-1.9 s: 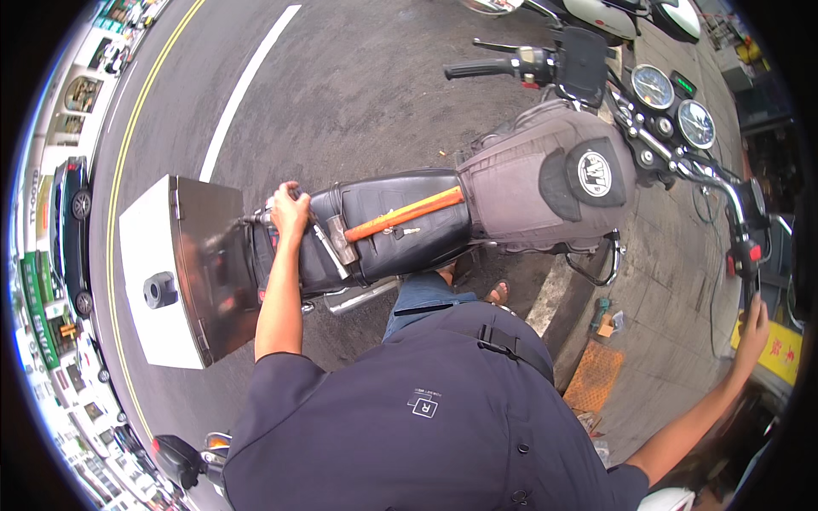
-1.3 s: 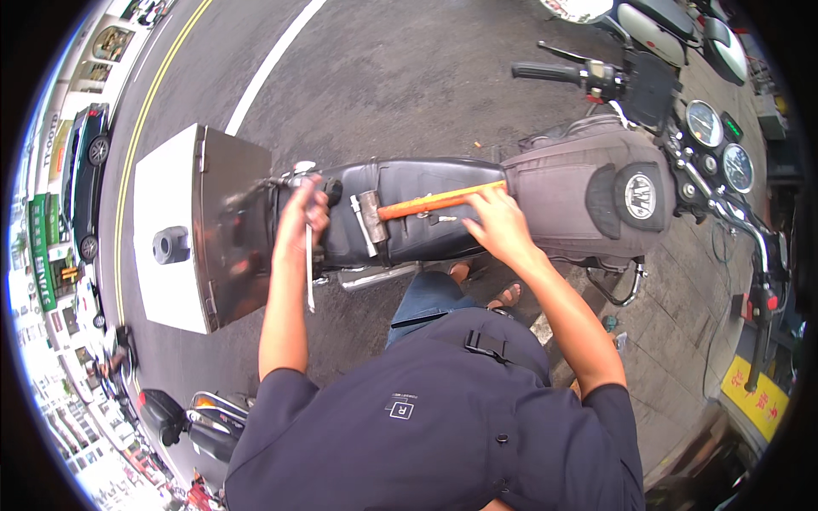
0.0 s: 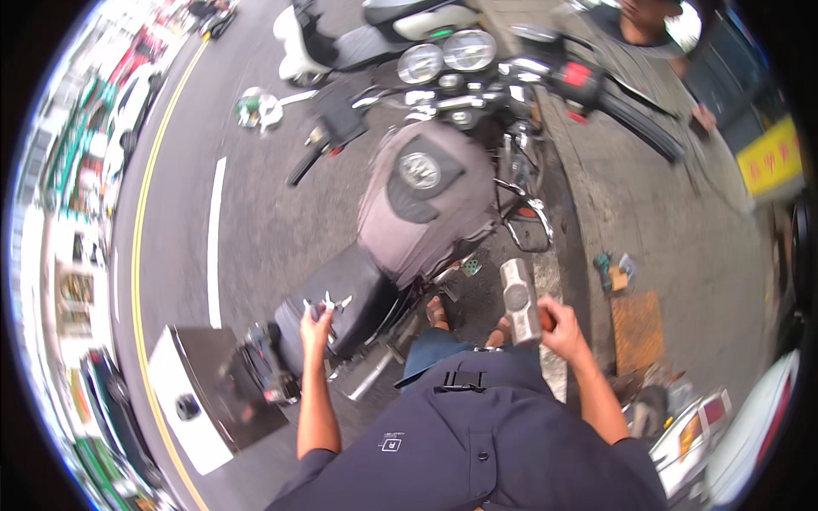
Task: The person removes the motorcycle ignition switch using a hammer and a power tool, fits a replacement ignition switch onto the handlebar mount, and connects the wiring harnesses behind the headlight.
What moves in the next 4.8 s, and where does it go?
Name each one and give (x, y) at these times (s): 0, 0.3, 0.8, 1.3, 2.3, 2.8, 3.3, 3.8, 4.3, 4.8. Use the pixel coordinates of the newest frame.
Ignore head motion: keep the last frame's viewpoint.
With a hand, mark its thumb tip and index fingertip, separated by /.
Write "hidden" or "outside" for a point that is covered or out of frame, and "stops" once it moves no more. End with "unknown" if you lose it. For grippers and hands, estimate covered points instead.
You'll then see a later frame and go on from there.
orange-handled hammer: (534, 310) (544, 297) (588, 294) (562, 280) (556, 272) (566, 272) (546, 287) (549, 285) (524, 288) (466, 325)
long screwdriver: (313, 310) (495, 252) (561, 183) (534, 157) (552, 152) (548, 126) (553, 94) (532, 173) (484, 183) (486, 185)
left hand: (335, 305)/(329, 302) (504, 259)/(511, 238) (557, 190)/(577, 184) (537, 174)/(553, 167) (562, 176)/(568, 164) (541, 130)/(548, 119) (557, 106)/(537, 89) (544, 200)/(549, 193) (498, 214)/(510, 214) (493, 214)/(505, 211)
right hand: (526, 318)/(531, 302) (556, 287)/(562, 281) (609, 265)/(605, 258) (598, 235)/(592, 235) (581, 222)/(577, 217) (590, 222)/(587, 221) (577, 235)/(571, 231) (576, 235)/(573, 233) (553, 245)/(549, 239) (506, 280)/(492, 287)

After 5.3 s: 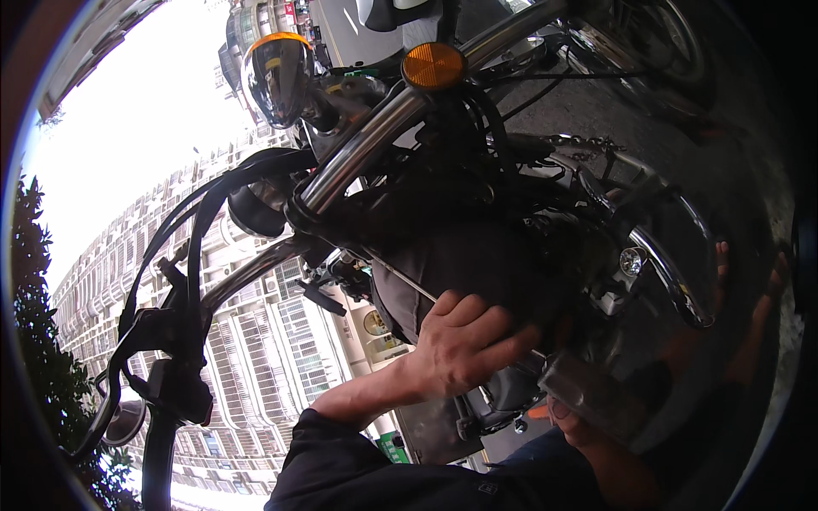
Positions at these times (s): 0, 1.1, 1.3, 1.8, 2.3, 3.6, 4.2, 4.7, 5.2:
orange-handled hammer: (585, 397) (621, 400) (628, 398) (608, 449) (600, 450) (775, 382) hidden hidden hidden
long screwdriver: (450, 307) (459, 306) (449, 298) (420, 305) (424, 300) (658, 449) hidden hidden hidden
cordless impact wrench: hidden hidden hidden hidden hidden hidden hidden (429, 427) (447, 407)
left hand: (507, 347)/(536, 330) (529, 345)/(563, 323) (519, 327)/(551, 305) (487, 345)/(508, 327) (487, 337)/(507, 317) (634, 505)/(679, 507) unknown
right hand: (545, 405)/(552, 393) (594, 405)/(587, 406) (585, 416)/(582, 410) (570, 437)/(575, 420) (571, 446)/(577, 425) unknown

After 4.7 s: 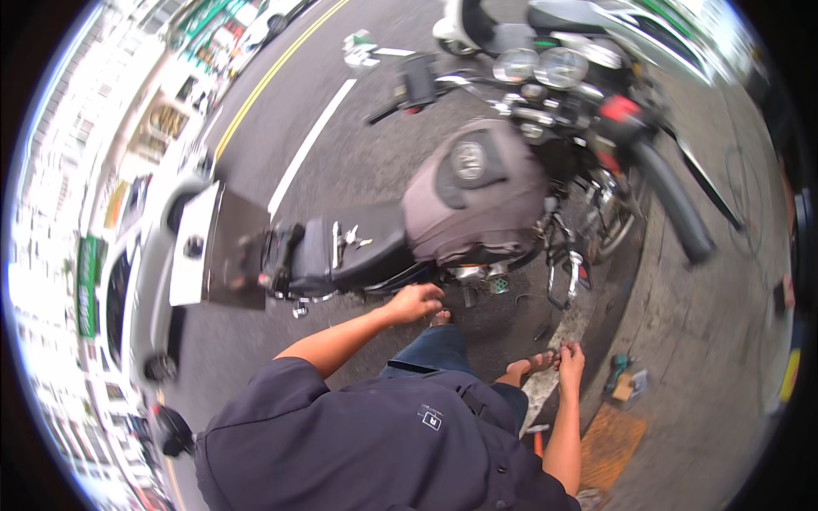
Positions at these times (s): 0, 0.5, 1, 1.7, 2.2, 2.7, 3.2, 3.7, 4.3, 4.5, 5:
cordless impact wrench: (281, 252) (277, 243) (283, 250) (405, 240) (565, 196) (530, 124) (550, 132) (549, 132) (563, 136) (560, 138) (578, 141)
left hand: (437, 304)/(440, 293) (290, 243)/(279, 246) (299, 260)/(288, 251) (422, 248)/(435, 229) (562, 139)/(581, 145) (558, 153)/(573, 156) (386, 98)/(392, 94) (429, 117)/(432, 100) (425, 116)/(425, 103) (425, 138)/(425, 128) (568, 150)/(578, 135)
right hand: (565, 346)/(561, 344) (417, 304)/(419, 304) (371, 289)/(376, 286) (442, 251)/(452, 234) (553, 188)/(570, 186) (527, 129)/(543, 113) (537, 136)/(556, 126) (531, 134)/(552, 130) (543, 137)/(560, 129) (538, 141)/(557, 133) (525, 131)/(547, 121)

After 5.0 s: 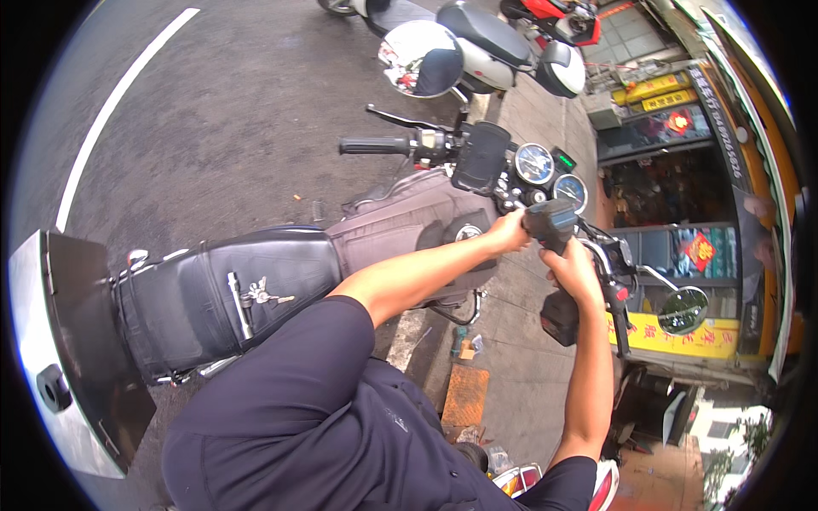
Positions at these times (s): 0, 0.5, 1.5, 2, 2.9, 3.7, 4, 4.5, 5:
cordless impact wrench: (555, 252) (409, 280) (250, 288) stops
black plastic ignition switch cover: (54, 387) (54, 387) (54, 387) (54, 387) (54, 387) (54, 387) (54, 387) (42, 346) (48, 356)
motorcycle handlebar with gauges and mirrors: (530, 204) (530, 204) (533, 210) (525, 201) (527, 246) (534, 208) (532, 211) (540, 233) (536, 225)
left hand: (529, 239)/(536, 225) (348, 275)/(346, 255) (250, 188)/(249, 185) (386, 133)/(394, 119) (197, 246)/(195, 229) (170, 286)/(169, 281) (126, 321)/(124, 312) unknown
right hand: (546, 256)/(552, 242) (404, 292)/(396, 277) (650, 313)/(654, 310) (606, 326)/(624, 327) (421, 325)/(411, 322) (576, 341)/(586, 337) (582, 337)/(594, 335) (503, 372)/(521, 351) (504, 343)/(496, 330)

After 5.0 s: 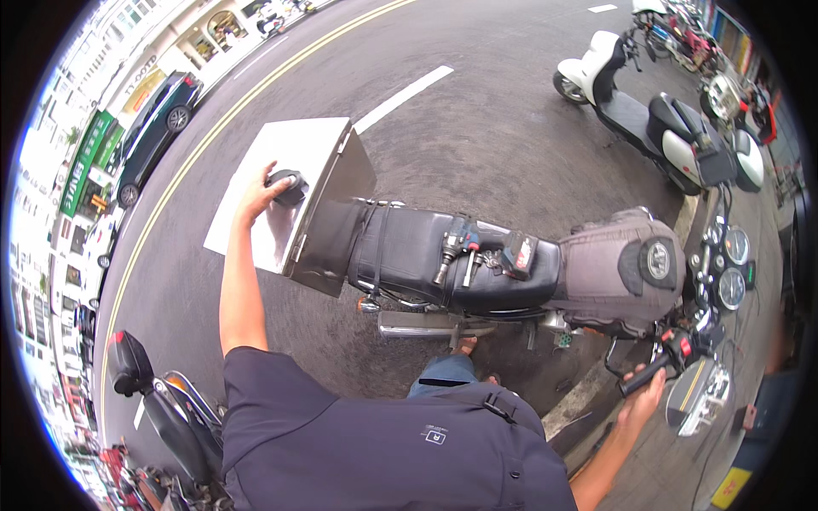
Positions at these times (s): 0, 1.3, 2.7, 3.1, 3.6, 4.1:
black plastic ignition switch cover: (286, 187) (357, 185) (704, 256) stops
motorcycle handlebar with gauges and mirrors: (707, 266) (704, 254) (711, 237) stops
left hand: (287, 177)/(273, 162) (352, 201)/(338, 171) (691, 253)/(689, 259) (688, 248)/(684, 249) (687, 248)/(691, 236) (695, 248)/(701, 233)

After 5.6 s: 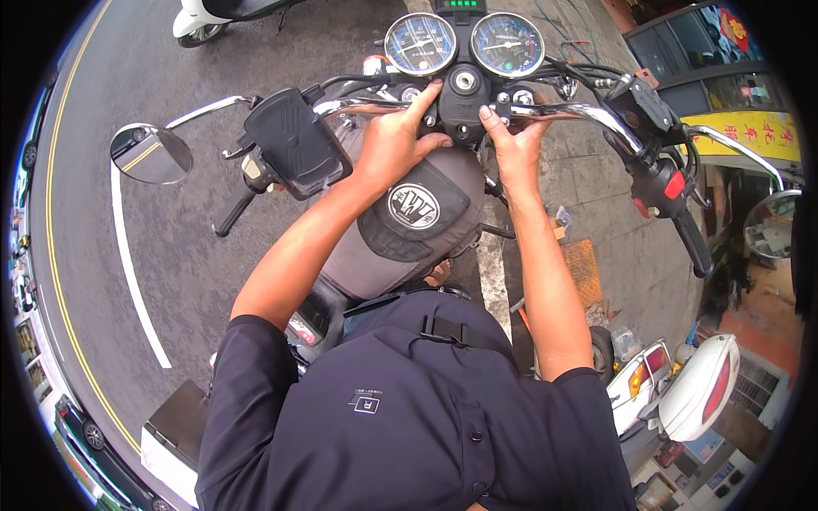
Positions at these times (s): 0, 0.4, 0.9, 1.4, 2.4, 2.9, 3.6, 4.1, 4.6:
left hand: (444, 144)/(436, 86) (456, 143)/(441, 88) (451, 137)/(437, 79) (340, 228)/(345, 213) (393, 469)/(391, 462) (365, 506)/(361, 501) outside (200, 502)/(199, 500) (146, 439)/(145, 436)
right hand: (484, 111)/(534, 93) (488, 110)/(534, 90) (485, 106)/(533, 84) (522, 252)/(521, 247) (475, 301)/(476, 297) (335, 440)/(333, 436) (269, 436)/(271, 434) (265, 432)/(267, 428) (210, 396)/(214, 392)

